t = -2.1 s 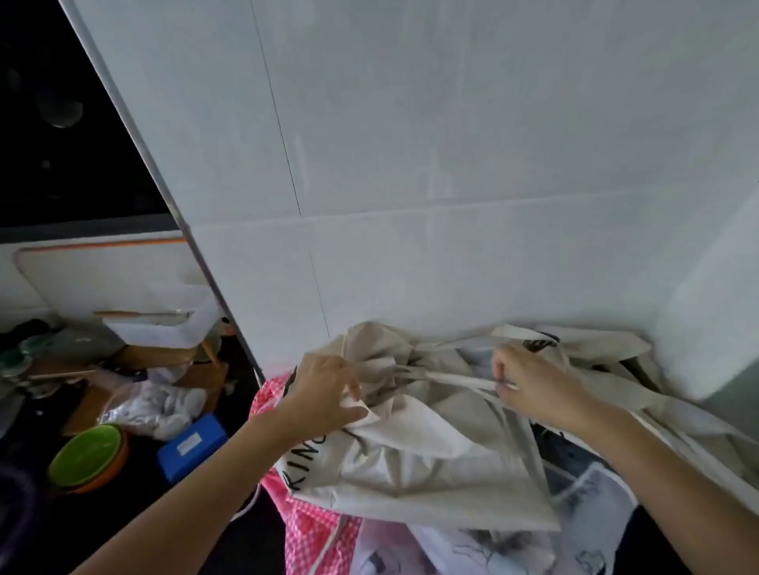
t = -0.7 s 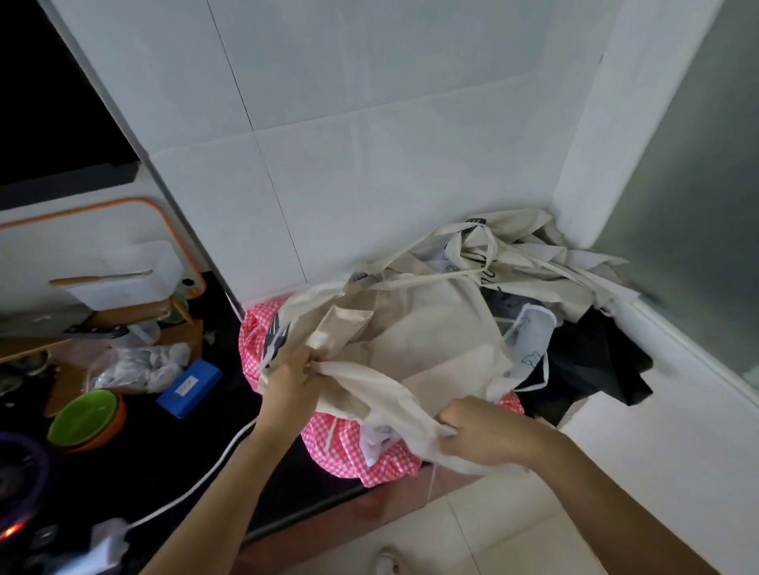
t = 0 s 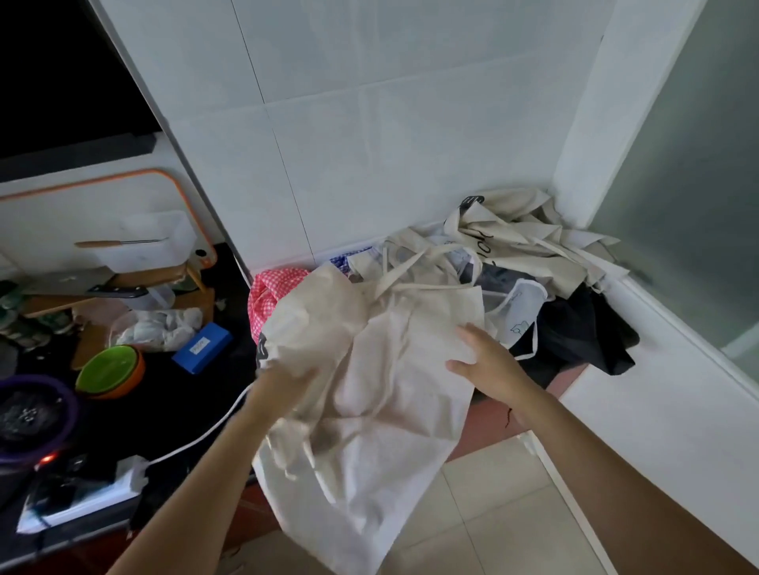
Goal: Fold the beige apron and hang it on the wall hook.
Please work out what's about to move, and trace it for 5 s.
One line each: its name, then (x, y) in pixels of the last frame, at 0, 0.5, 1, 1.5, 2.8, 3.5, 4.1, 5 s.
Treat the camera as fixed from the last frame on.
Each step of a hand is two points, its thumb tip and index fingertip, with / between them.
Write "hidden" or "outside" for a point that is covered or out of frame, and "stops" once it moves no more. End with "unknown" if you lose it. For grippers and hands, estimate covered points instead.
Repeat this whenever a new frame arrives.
beige apron with utensil print: (368, 403) (372, 383) (339, 369) (360, 414) (339, 410) (350, 369) (344, 317) (397, 355)
left hand: (316, 368)/(281, 369) (332, 342)/(333, 335) (243, 273)/(258, 294) (287, 256)/(303, 277) (305, 308)/(333, 303) (328, 256)/(341, 261) (295, 179)/(285, 201) (383, 350)/(367, 305)
right hand: (444, 361)/(455, 323) (418, 328)/(441, 282) (411, 318)/(420, 314) (426, 368)/(458, 302) (502, 31)/(525, 34) (421, 294)/(434, 318) (441, 160)/(450, 171) (548, 378)/(546, 367)

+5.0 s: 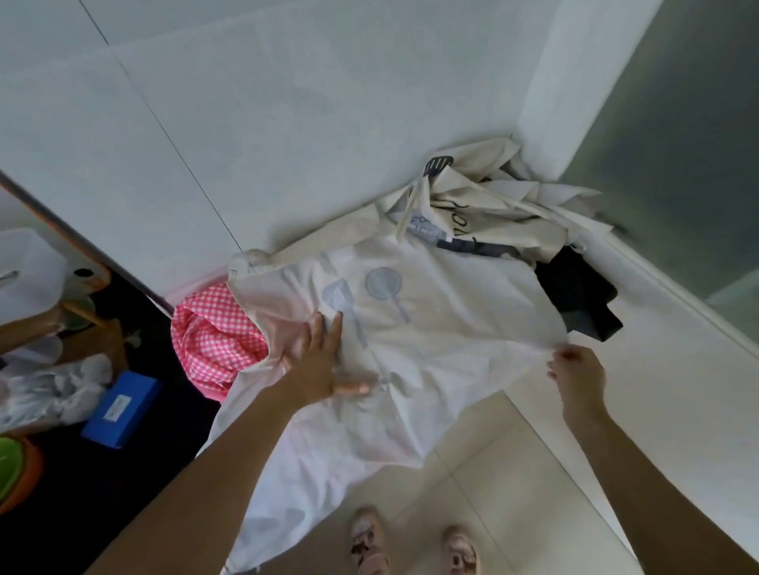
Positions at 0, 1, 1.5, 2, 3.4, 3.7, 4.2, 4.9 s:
beige apron with utensil print: (385, 373) (400, 413) (430, 432) (423, 458) outside (456, 547) (441, 552) (402, 428)
left hand: (374, 385)/(334, 314) (464, 473)/(496, 528) (518, 515)/(518, 531) (525, 524)/(523, 528) outside outside outside/(312, 568) (317, 406)/(295, 376)
right hand: (553, 367)/(549, 354) (535, 388)/(524, 390) (605, 415)/(605, 420) (648, 439)/(637, 413) outside outside (610, 515)/(600, 510) (478, 343)/(475, 304)

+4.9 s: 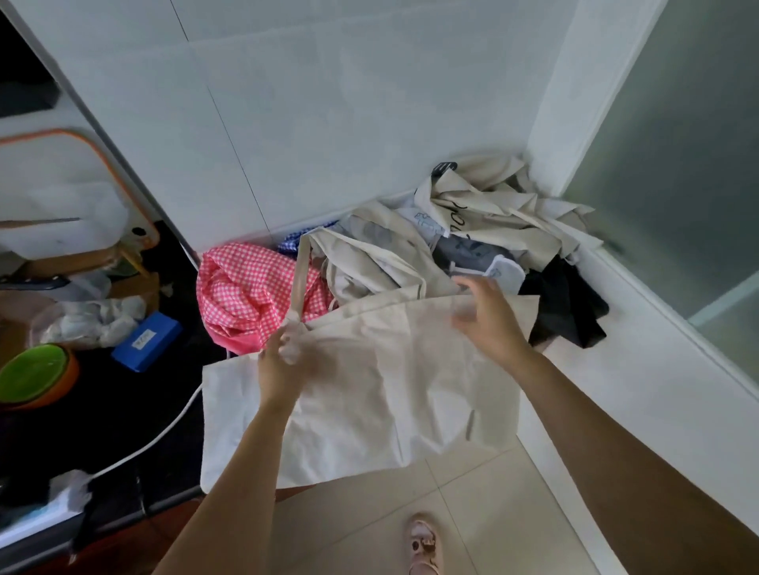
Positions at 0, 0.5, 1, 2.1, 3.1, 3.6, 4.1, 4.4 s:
beige apron with utensil print: (374, 385) (370, 388) (375, 380) (363, 365) (344, 314) (343, 319) (334, 316) (337, 313)
left hand: (304, 356)/(290, 329) (310, 367)/(309, 361) (309, 358)/(313, 366) (286, 311)/(288, 308) (259, 225)/(252, 222) (368, 280)/(356, 266) (410, 317)/(370, 288) (408, 324)/(369, 295)
right hand: (451, 319)/(453, 284) (436, 310)/(422, 314) (422, 278)/(420, 272) (416, 261)/(420, 262) (397, 182)/(400, 186) (391, 201)/(390, 203) (473, 278)/(471, 273) (468, 342)/(494, 335)

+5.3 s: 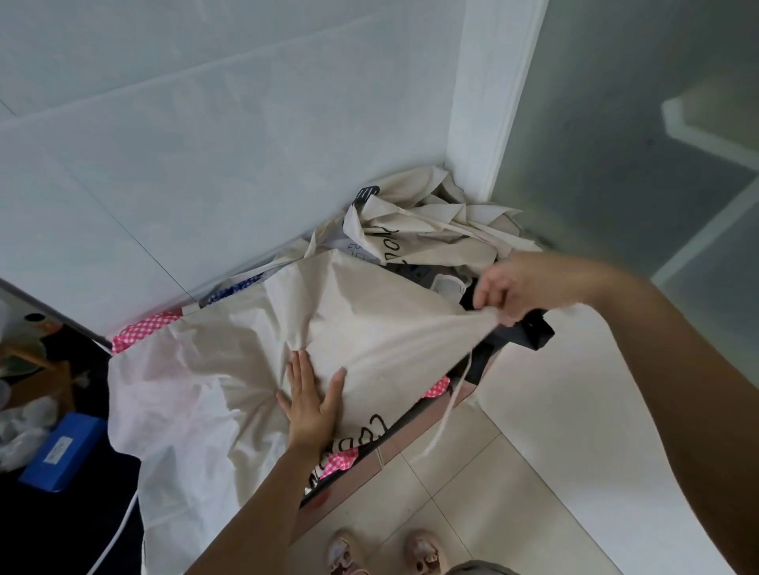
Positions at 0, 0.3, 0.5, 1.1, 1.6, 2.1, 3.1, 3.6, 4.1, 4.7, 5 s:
beige apron with utensil print: (291, 379) (295, 377) (295, 380) (294, 377) (305, 379) (300, 363) (301, 388) (316, 392) (257, 434) (224, 458) (225, 459)
left hand: (339, 374)/(301, 348) (374, 403)/(307, 350) (368, 396)/(307, 349) (366, 394)/(313, 339) (359, 426)/(317, 350) (342, 410)/(298, 365) (359, 435)/(297, 383) (365, 411)/(320, 359) (176, 381)/(251, 369) (149, 436)/(160, 412) (105, 423)/(111, 420)
right hand: (502, 323)/(480, 315) (465, 340)/(480, 351) (443, 335)/(464, 348) (407, 346)/(405, 327) (398, 269)/(398, 286) (436, 233)/(441, 225) (448, 370)/(446, 375) (486, 351)/(474, 340) (252, 505)/(244, 482) (196, 499)/(202, 490) (245, 361)/(268, 354)

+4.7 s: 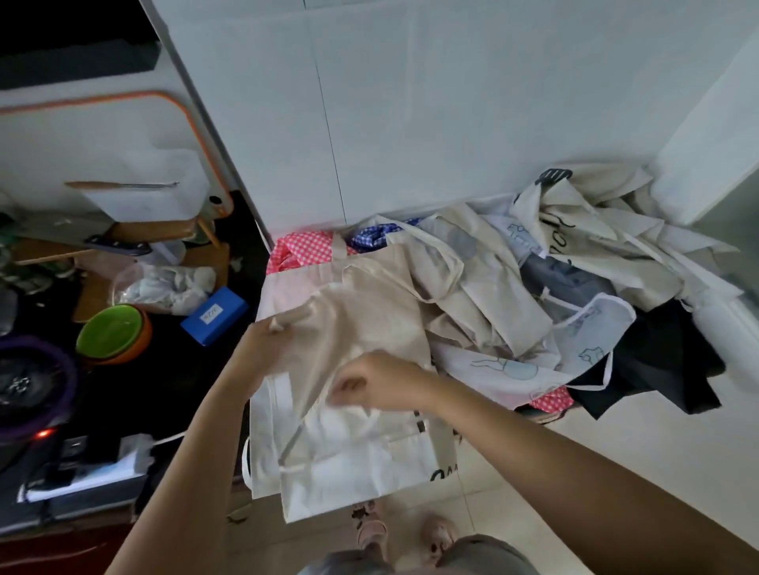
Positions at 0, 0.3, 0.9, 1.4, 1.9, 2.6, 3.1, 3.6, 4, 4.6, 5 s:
beige apron with utensil print: (350, 379) (343, 380) (342, 362) (395, 290) (388, 295) (388, 296) (388, 296) (384, 296) (386, 298) stops
left hand: (294, 333)/(305, 317) (261, 308)/(264, 307) (255, 280)/(258, 279) (333, 250)/(316, 244) (335, 352)/(316, 312) (288, 402)/(282, 413) (330, 316)/(336, 321) (320, 316)/(317, 326) (313, 320)/(321, 325) (393, 380)/(396, 316) (403, 412)/(398, 340)
right hand: (328, 404)/(329, 398) (386, 301)/(405, 302) (383, 281)/(403, 277) (465, 206)/(474, 206) (407, 416)/(391, 359) (427, 377)/(400, 343) (334, 349)/(352, 338) (334, 354)/(344, 338) (377, 303)/(374, 294) (423, 330)/(410, 325) (489, 359)/(430, 340)

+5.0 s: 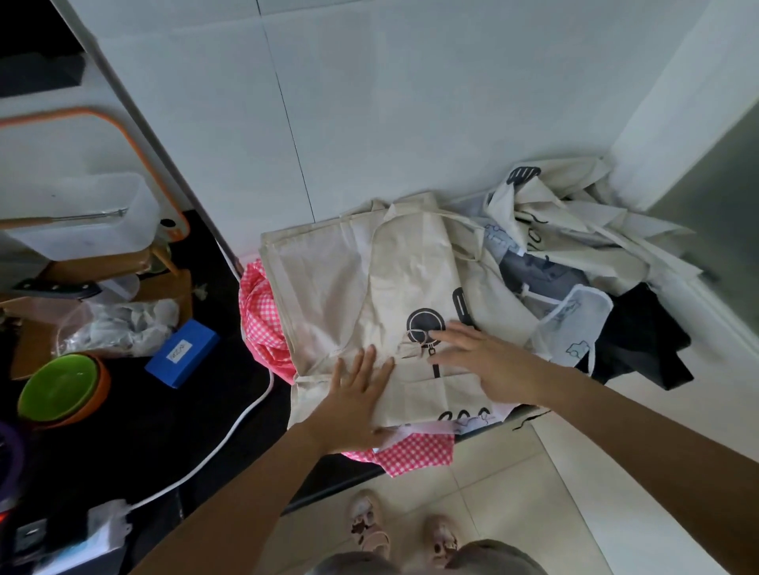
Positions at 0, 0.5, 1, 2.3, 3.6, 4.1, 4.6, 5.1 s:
beige apron with utensil print: (374, 320) (379, 323) (399, 333) (389, 352) (388, 354) (398, 359) stops
left hand: (404, 432)/(390, 356) (408, 425)/(394, 361) (368, 416)/(397, 424) (348, 309)/(326, 314) (304, 375)/(310, 379) (297, 374)/(305, 393) (329, 394)/(327, 400) (352, 443)/(347, 432)
right hand: (485, 365)/(424, 353) (484, 371)/(428, 357) (481, 389)/(449, 363) (450, 318)/(476, 338) (462, 325)/(483, 323) (493, 353)/(500, 356) (502, 348)/(507, 350) (503, 347)/(504, 349)

